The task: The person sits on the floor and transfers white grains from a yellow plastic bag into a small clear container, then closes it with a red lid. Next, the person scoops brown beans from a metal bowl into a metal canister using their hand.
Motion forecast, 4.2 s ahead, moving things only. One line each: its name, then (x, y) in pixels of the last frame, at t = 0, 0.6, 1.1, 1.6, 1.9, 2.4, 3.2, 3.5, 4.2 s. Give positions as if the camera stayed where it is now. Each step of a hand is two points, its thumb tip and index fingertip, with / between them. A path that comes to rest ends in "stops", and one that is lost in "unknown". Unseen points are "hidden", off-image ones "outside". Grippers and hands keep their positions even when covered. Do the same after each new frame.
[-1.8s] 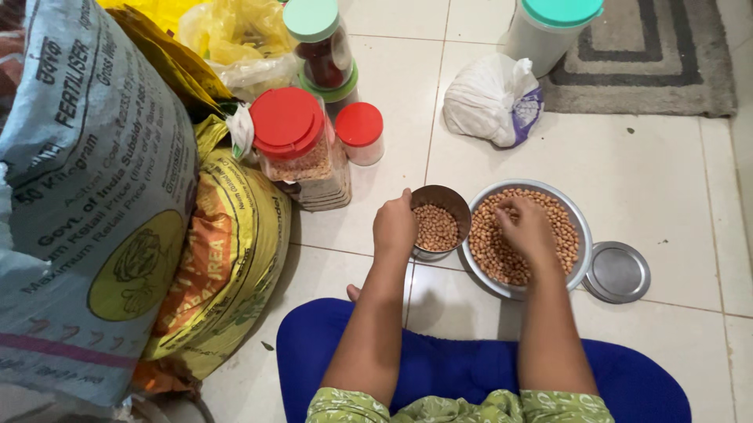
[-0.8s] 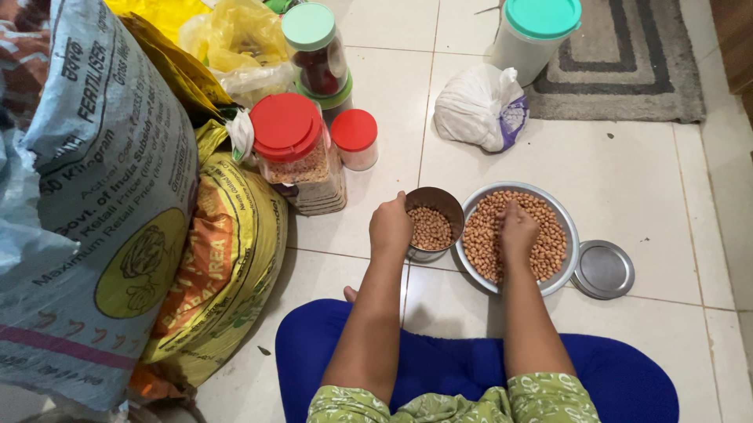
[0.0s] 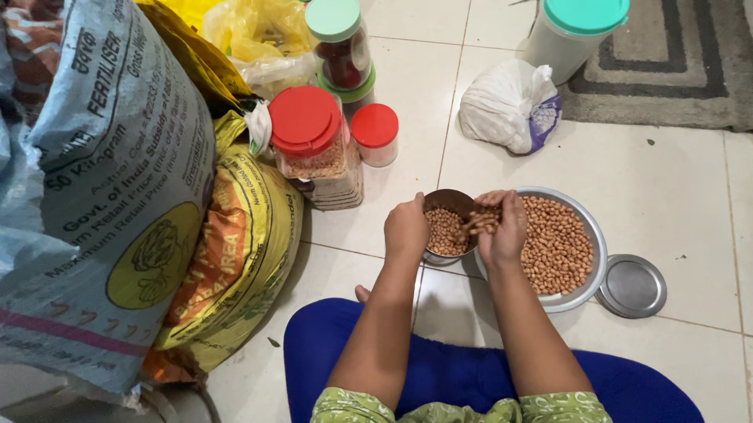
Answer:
handful of brown beans: (482, 220) hidden hidden hidden hidden (533, 246) (532, 225) (486, 224) hidden
right hand: (516, 192)/(497, 203) (512, 208)/(512, 212) (490, 258)/(491, 244) (520, 270)/(557, 246) (497, 274)/(522, 232) (529, 232)/(530, 229) (554, 208)/(543, 213) (516, 201)/(498, 204) (531, 212)/(532, 210)

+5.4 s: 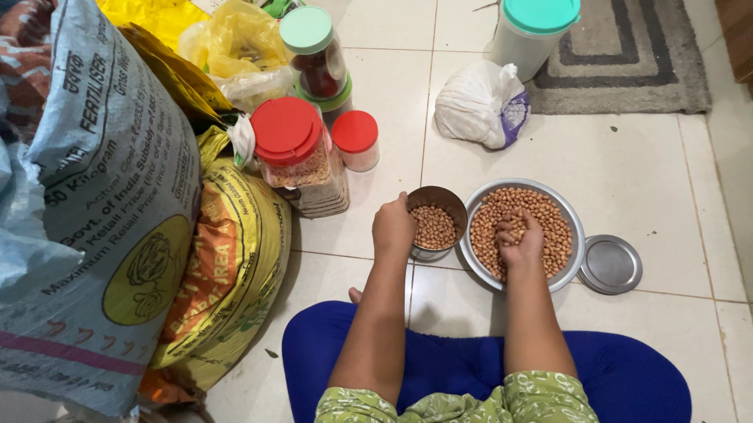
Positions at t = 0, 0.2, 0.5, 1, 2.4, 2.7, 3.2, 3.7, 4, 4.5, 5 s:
handful of brown beans: (514, 228) (516, 225) (519, 227) (488, 209) hidden hidden hidden hidden hidden (508, 214) (459, 209)
right hand: (525, 208)/(514, 209) (524, 215)/(516, 208) (526, 213)/(520, 207) (506, 192)/(493, 189) (550, 215)/(559, 205) (522, 207)/(533, 195) (520, 203)/(522, 195) (475, 211)/(480, 201) (481, 221)/(484, 216) (518, 183)/(511, 202) (474, 180)/(466, 188)

